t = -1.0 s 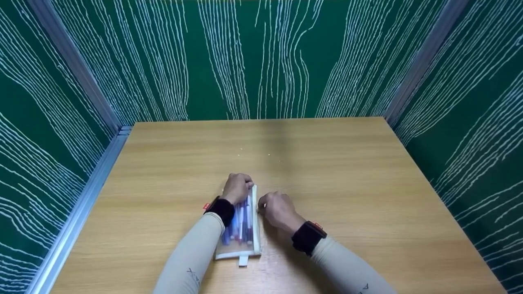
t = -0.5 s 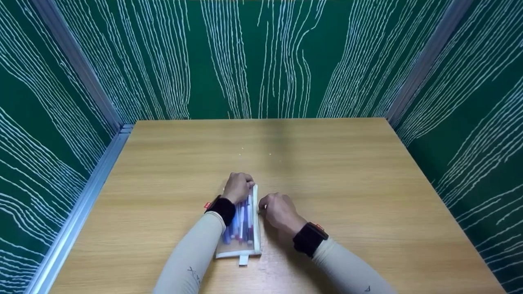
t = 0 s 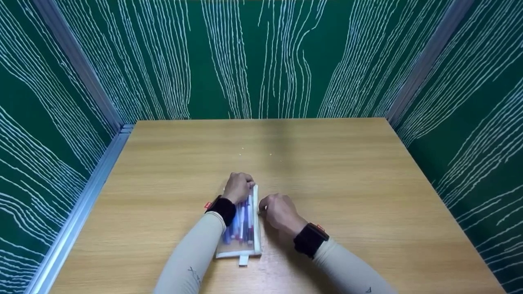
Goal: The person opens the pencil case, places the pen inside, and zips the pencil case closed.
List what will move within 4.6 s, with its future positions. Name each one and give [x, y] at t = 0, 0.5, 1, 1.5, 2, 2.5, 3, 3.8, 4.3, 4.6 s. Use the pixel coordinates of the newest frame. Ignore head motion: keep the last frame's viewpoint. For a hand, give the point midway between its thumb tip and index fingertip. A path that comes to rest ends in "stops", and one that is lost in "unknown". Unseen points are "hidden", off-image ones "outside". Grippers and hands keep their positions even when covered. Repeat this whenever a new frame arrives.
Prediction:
right hand: [276, 210] [276, 212] [276, 212] [277, 215] [278, 219] [277, 222] [277, 223] [276, 228] [275, 234] [276, 235]

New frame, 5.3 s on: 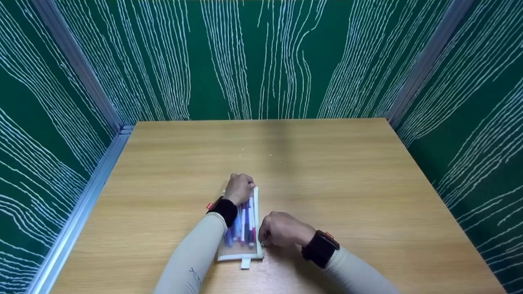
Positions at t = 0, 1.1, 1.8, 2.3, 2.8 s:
right hand: [275, 242] [277, 250] [277, 252] [279, 252] [277, 241]

